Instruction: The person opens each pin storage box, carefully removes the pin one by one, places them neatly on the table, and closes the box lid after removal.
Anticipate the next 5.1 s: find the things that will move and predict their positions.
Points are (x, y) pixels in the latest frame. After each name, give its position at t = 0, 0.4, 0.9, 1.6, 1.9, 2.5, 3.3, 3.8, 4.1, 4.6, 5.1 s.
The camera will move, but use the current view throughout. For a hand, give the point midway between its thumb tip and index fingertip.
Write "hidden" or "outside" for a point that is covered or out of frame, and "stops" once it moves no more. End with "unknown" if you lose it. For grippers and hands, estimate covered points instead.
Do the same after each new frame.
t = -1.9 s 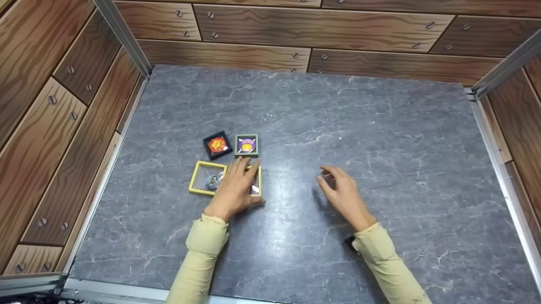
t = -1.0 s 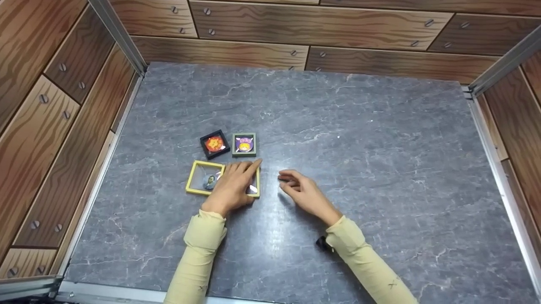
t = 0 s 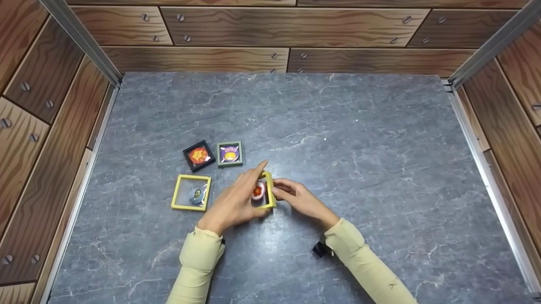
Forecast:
yellow hinged pin box: (260, 191) (272, 192) (277, 197) (282, 201) (283, 202) (285, 199) (276, 189) (276, 188) (273, 184) stops
white round pin with red flower: (258, 191) (268, 192) (274, 197) (279, 199) (280, 200) (282, 198) (269, 188) (268, 187) (271, 182) stops
left hand: (276, 190) (284, 191) (290, 198) (296, 206) (297, 207) (299, 205) (286, 192) (284, 189) (278, 185) (267, 182) (265, 184)
right hand: (278, 189) (283, 189) (288, 192) (292, 194) (292, 195) (294, 194) (294, 184) (290, 194) (290, 189) stops

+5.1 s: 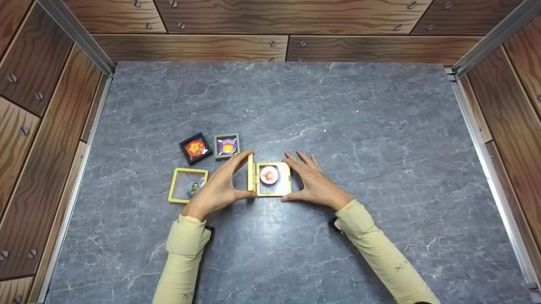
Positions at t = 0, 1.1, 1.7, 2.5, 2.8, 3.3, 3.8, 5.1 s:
white round pin with red flower: (269, 175) (269, 175) (267, 177) (271, 178) (284, 171) (314, 169) (339, 173) (346, 174)
right hand: (290, 182) (285, 173) (269, 181) (272, 183) (286, 176) (315, 174) (339, 178) (346, 177)

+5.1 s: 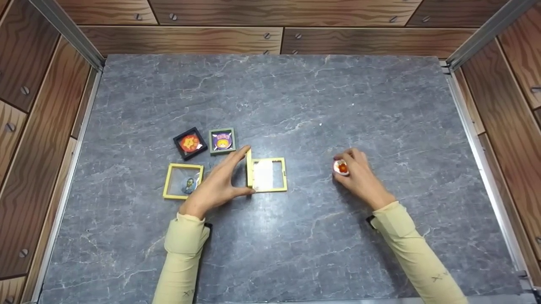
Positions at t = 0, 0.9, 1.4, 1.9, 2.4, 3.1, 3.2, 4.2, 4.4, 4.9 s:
left hand: (261, 172) (263, 173) (269, 172) (272, 173) (278, 174) (281, 176) stops
right hand: (342, 170) (314, 161) (282, 159) (272, 159) (281, 161) (288, 164) stops

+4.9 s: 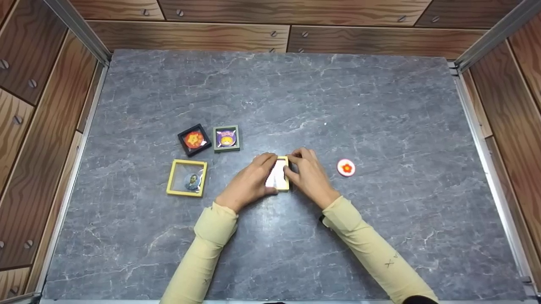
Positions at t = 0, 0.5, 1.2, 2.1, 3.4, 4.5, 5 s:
green hinged pin box: (227, 139) (227, 139) (227, 139) (232, 140) (240, 144) (253, 153) (260, 156)
purple and yellow round pin: (227, 139) (227, 139) (227, 139) hidden (240, 146) (250, 154) (257, 159)
left hand: (285, 177) (286, 178) (285, 176) (249, 144) (255, 146) (267, 156) (273, 160)
right hand: (294, 165) (294, 167) (294, 167) (290, 163) (279, 150) (271, 150) (274, 148)

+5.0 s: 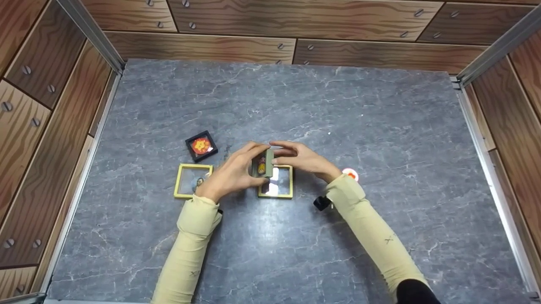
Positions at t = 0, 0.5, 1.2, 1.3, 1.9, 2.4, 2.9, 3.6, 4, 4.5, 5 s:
green hinged pin box: (265, 163) (271, 166) (276, 169) (277, 168) (276, 161) (275, 154) (274, 148) stops
purple and yellow round pin: (262, 165) (269, 170) (273, 166) (274, 165) (278, 163) (276, 156) (276, 148) stops
left hand: (277, 167) (285, 169) (289, 172) (289, 172) (285, 163) (282, 156) (279, 148) (274, 144) (273, 144) stops
right hand: (279, 156) (283, 160) (286, 164) (287, 164) (291, 157) (288, 158) (291, 152) (291, 150) (291, 149) (291, 150) (290, 156)

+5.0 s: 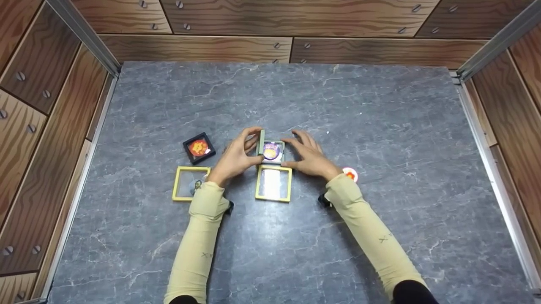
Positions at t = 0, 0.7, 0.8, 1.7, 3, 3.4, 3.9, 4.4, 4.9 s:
purple and yellow round pin: (271, 151) (272, 151) (272, 151) (272, 151) (273, 150) (290, 149) (314, 152) (334, 154) (344, 154)
right hand: (289, 156) (289, 153) (288, 151) (276, 156) (277, 157) (294, 154) (317, 157) (336, 159) (345, 158)

